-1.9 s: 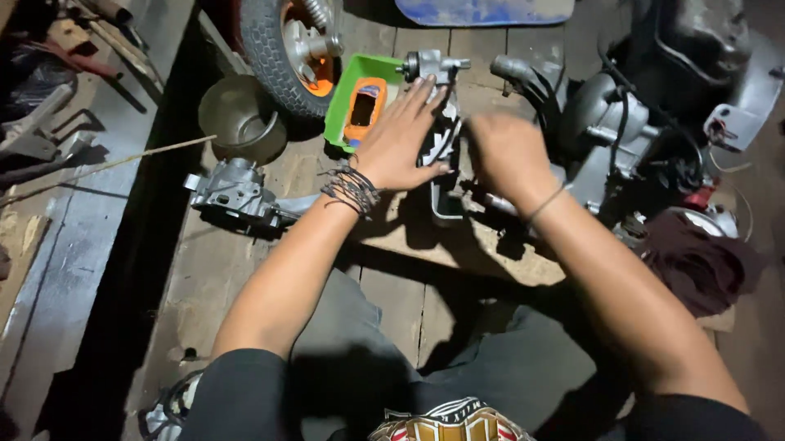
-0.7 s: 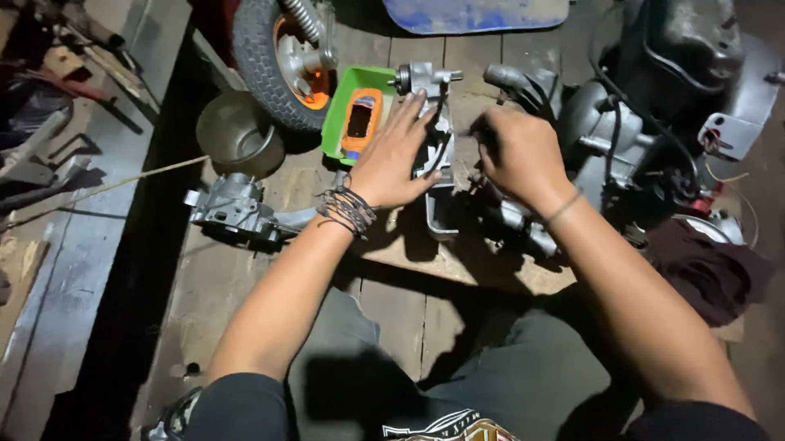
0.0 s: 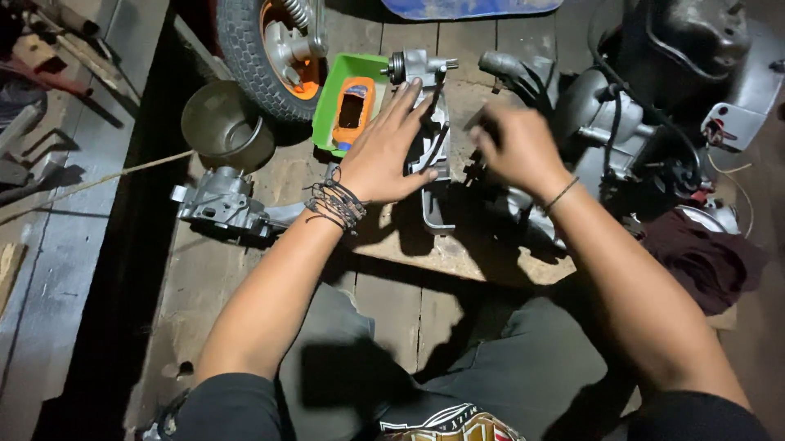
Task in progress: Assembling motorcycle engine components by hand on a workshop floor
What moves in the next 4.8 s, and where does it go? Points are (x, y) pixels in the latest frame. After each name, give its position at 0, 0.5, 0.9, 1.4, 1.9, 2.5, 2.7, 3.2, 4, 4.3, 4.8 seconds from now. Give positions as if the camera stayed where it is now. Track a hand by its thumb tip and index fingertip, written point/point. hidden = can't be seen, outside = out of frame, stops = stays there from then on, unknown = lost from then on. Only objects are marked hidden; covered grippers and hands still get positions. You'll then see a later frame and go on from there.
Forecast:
small dark hand tool: (480, 123) (478, 123) (482, 111) (485, 110) (484, 133) (474, 133) (463, 149) (458, 155) (479, 151) (464, 147) (460, 153)
right hand: (474, 132)/(480, 116) (480, 131)/(478, 130) (478, 119)/(488, 124) (486, 123)/(489, 108) (486, 145)/(495, 131) (494, 142)/(490, 134) (478, 160)/(475, 149) (470, 167)/(474, 154) (499, 149)/(495, 145) (478, 162)/(484, 149) (471, 165)/(476, 154)

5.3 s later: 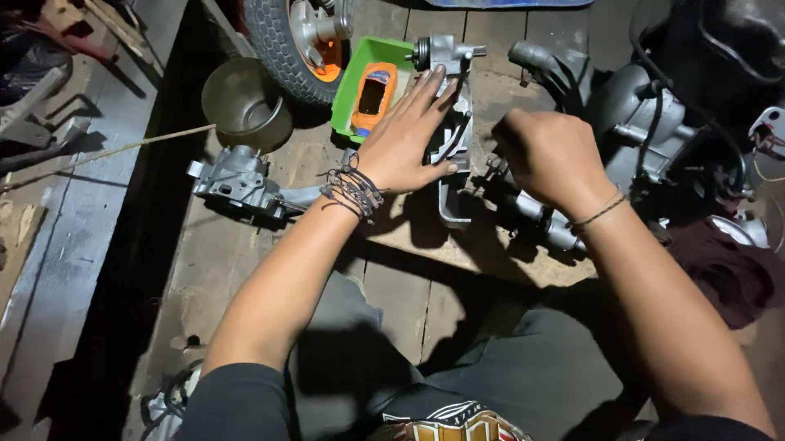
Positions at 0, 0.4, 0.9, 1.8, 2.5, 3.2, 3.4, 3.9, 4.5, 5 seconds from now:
small dark hand tool: (500, 137) (495, 142) (485, 148) (502, 132) (484, 151) (479, 154) (504, 153) (483, 155) (498, 154) (478, 154)
left hand: (455, 168)/(458, 82) (454, 170)/(455, 84) (455, 170)/(455, 82) (456, 168)/(459, 84) (453, 192)/(457, 83) (448, 200)/(457, 84) (450, 205)/(455, 92) (447, 201)/(455, 91) (449, 202)/(455, 88) (444, 202)/(449, 95)
right hand: (517, 153)/(519, 137) (507, 158)/(511, 145) (494, 159)/(484, 146) (511, 145)/(508, 132) (479, 165)/(489, 155) (501, 173)/(472, 143) (508, 159)/(517, 153) (501, 167)/(496, 151) (516, 157)/(514, 151) (504, 148)/(499, 151)

